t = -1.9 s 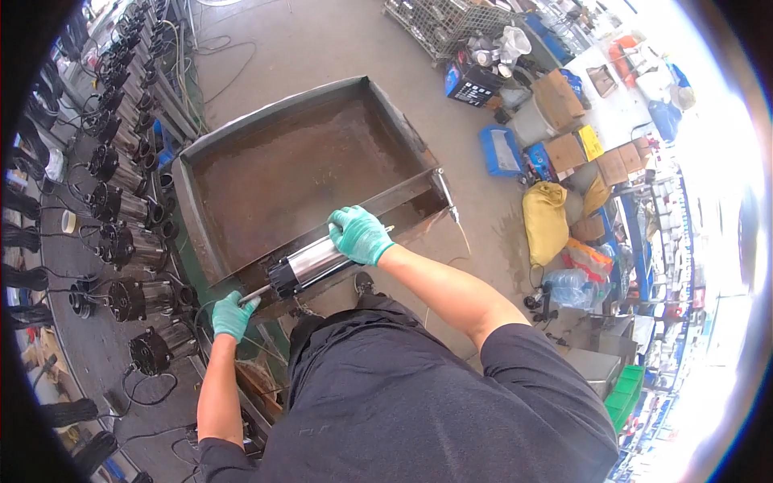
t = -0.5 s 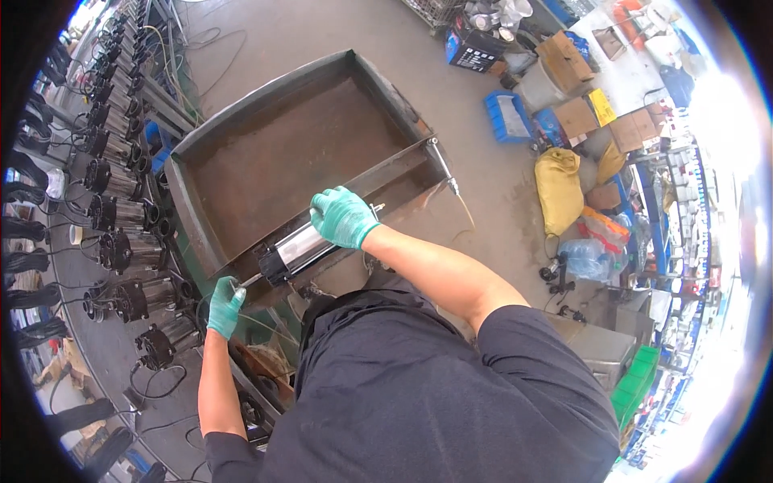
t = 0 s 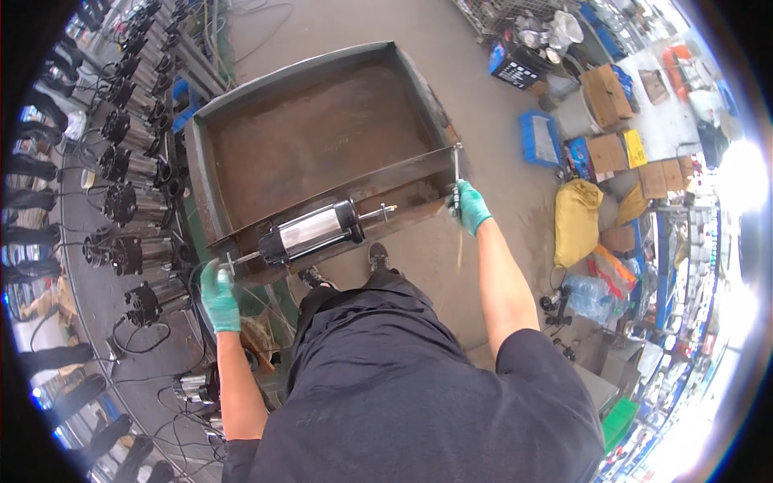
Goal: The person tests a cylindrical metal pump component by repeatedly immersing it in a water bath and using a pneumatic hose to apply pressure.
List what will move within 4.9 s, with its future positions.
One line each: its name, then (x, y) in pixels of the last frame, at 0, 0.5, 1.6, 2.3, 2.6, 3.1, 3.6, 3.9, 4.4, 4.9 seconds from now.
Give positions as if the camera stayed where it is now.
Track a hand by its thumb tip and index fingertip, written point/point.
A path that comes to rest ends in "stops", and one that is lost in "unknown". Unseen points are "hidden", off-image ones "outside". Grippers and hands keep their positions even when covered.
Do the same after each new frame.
steel cylindrical pump with black caps: (310, 232) (310, 232) (309, 235) (307, 233) (320, 227) (320, 227) (307, 237) (314, 229) (319, 144) (306, 159)
pneumatic hose with metal nozzle: (457, 179) (297, 251) (232, 304) (227, 300) (303, 242) (484, 176) (446, 180) stops
T-handle metal air fitting: (240, 261) (240, 261) (257, 259) (255, 172) stops
left hand: (222, 270)/(217, 259) (280, 227)/(277, 212) (230, 251)/(237, 261) (206, 254)/(216, 258) (264, 205)/(281, 197) (216, 266)/(210, 255) (230, 280)/(226, 277) (235, 304)/(231, 304) (246, 210)/(240, 221) (247, 202)/(248, 217)
right hand: (461, 178)/(461, 186) (316, 269)/(313, 254) (333, 200)/(332, 195) (330, 214)/(323, 205) (331, 270)/(333, 250) (482, 194)/(487, 194) (347, 211)/(344, 193) (363, 185)/(360, 188) (355, 120)/(356, 111) (336, 137)/(333, 124)

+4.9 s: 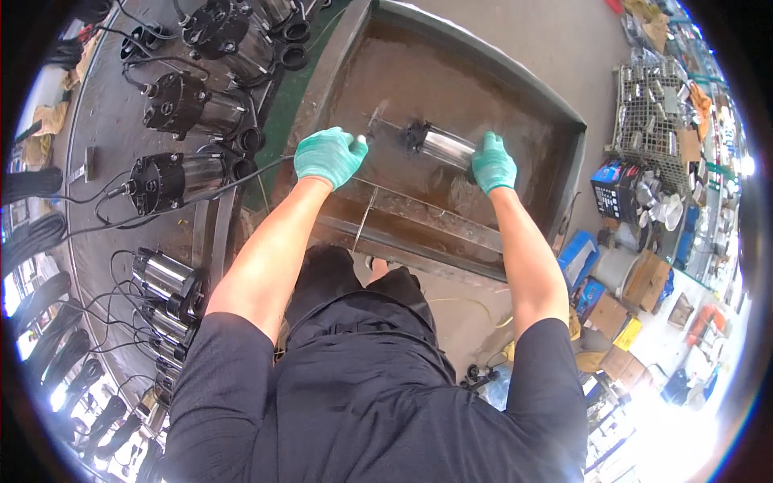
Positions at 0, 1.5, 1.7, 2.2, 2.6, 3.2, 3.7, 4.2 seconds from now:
steel cylindrical pump with black caps: (444, 147) (439, 143) (439, 143) (439, 143) (439, 143) (439, 143) (459, 153) (453, 158)
left hand: (361, 137)/(345, 148) (348, 133)/(330, 145) (347, 132)/(328, 144) (343, 131)/(323, 142) (341, 128)/(321, 139) (330, 127)/(338, 113) (461, 142)/(453, 137) (451, 151)/(443, 141)
right hand: (480, 151)/(487, 137) (539, 210)/(539, 216) (538, 209)/(538, 213) (537, 209)/(537, 213) (538, 208)/(536, 214) stops

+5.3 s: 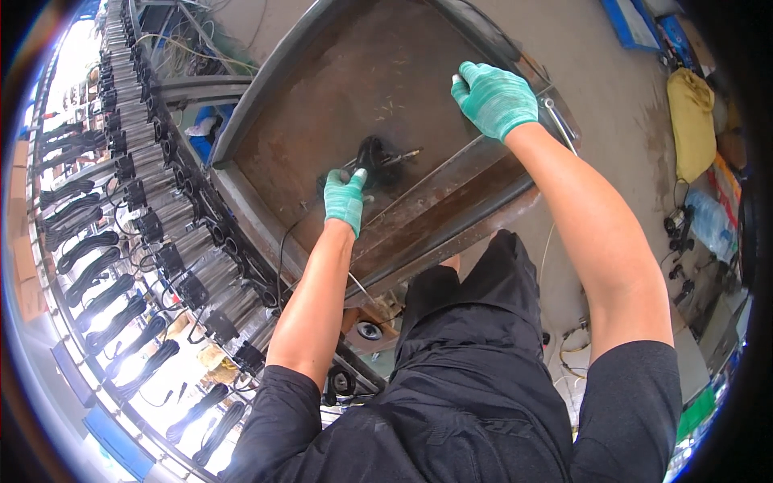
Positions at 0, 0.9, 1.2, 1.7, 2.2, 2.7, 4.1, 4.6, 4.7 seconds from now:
steel cylindrical pump with black caps: (372, 163) (319, 270) (364, 282) (377, 266) (376, 270) (376, 264) (381, 265) (403, 241) (389, 249)
T-handle metal air fitting: (313, 195) (313, 195) (313, 195) (344, 266) (354, 261) (347, 263) (346, 272) (347, 264) (336, 271)
straight metal air fitting: (405, 156) (407, 197) (448, 201) (439, 221) (461, 236) hidden hidden hidden hidden
left hand: (362, 169)/(350, 174) (360, 256)/(337, 274) (411, 254)/(392, 262) (324, 299)/(303, 290) (335, 293)/(330, 286) (334, 286)/(321, 271) (330, 270)/(343, 279) (336, 263)/(339, 253) (328, 269)/(326, 257)
right hand: (462, 76)/(473, 80) (405, 226)/(400, 208) (447, 220)/(442, 205) (416, 227)/(415, 198) (381, 239)/(387, 228) (380, 232)/(386, 218) (387, 225)/(389, 214) (407, 196)/(410, 188) (397, 208)/(399, 196)

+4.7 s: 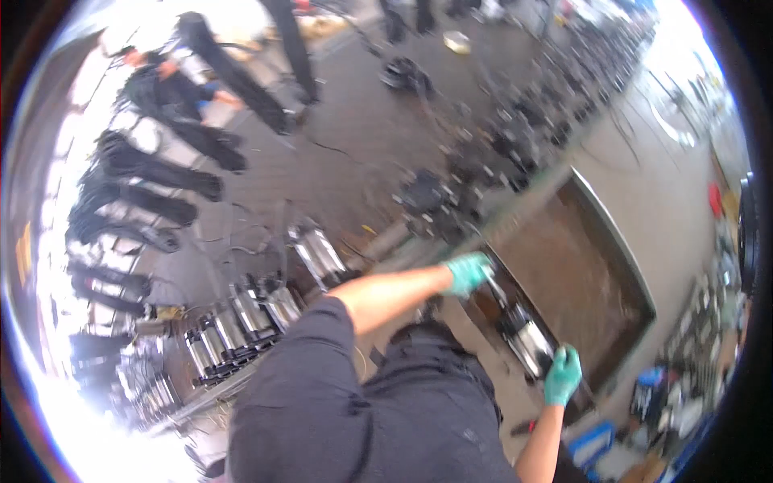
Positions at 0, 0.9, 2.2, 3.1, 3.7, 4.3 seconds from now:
T-handle metal air fitting: (495, 290) (494, 257) stops
left hand: (490, 277)/(492, 270) (452, 258)/(454, 244) (503, 334)/(506, 312) (501, 332)/(504, 311) (501, 331)/(507, 306) (500, 325)/(505, 299)
right hand: (563, 350)/(564, 347) (559, 349)/(560, 347) (538, 381)/(551, 367) (541, 382)/(548, 363) (536, 374)/(531, 382) (546, 379)/(552, 359)

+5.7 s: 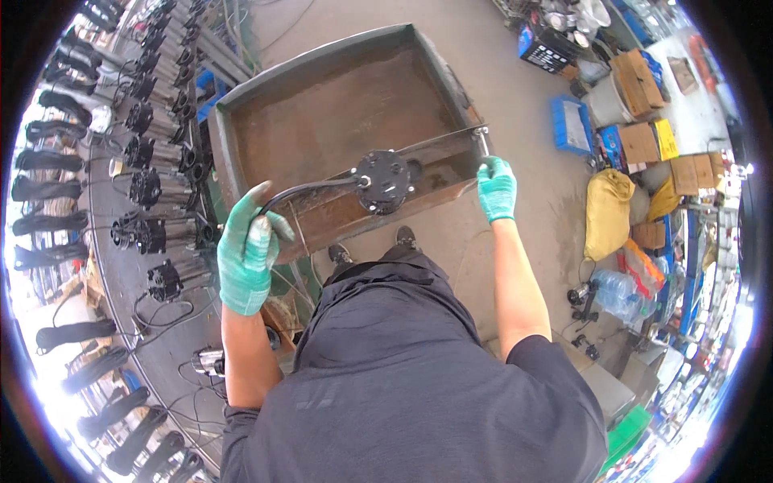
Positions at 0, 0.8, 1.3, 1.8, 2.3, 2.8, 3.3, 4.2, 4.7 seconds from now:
steel cylindrical pump with black caps: (384, 184) (333, 214) (366, 193) (373, 187) (210, 325) (213, 319) (204, 322) stops
steel cylindrical pump with black caps: (178, 278) (178, 278) (178, 278) (178, 278) (178, 278) (178, 278) (185, 289) (341, 207) (331, 208)
straight metal air fitting: (486, 161) hidden hidden hidden hidden hidden hidden hidden (490, 176)
left hand: (266, 217)/(267, 185) (195, 254)/(191, 237) (227, 237)/(221, 210) (230, 237)/(228, 224) (137, 366)/(126, 355) (182, 320)/(185, 322) (155, 277)/(181, 280) (276, 225)/(281, 233) (310, 231)/(283, 221)
right hand: (483, 165)/(486, 157) (389, 176)/(403, 160) (415, 176)/(423, 170) (432, 175)/(415, 159) (245, 295)/(242, 291) (213, 313)/(219, 304) (291, 247)/(295, 246) (365, 191)/(370, 172) (476, 178)/(496, 176)

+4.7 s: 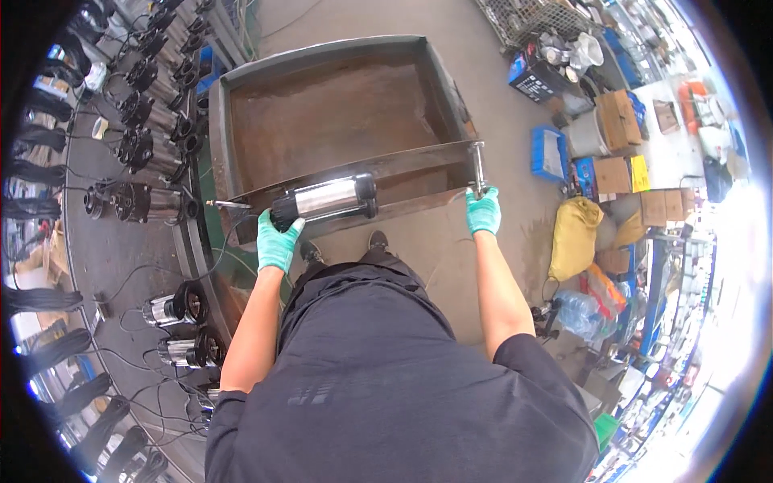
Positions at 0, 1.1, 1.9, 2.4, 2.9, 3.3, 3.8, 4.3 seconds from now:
straight metal air fitting: (479, 188) (386, 194) stops
right hand: (466, 188)/(484, 189) (399, 192)/(395, 189) (393, 180)/(396, 180) (394, 182)/(398, 201) (402, 168)/(389, 185) (389, 175)/(397, 187) (392, 181)/(396, 198) (399, 189)/(394, 182)

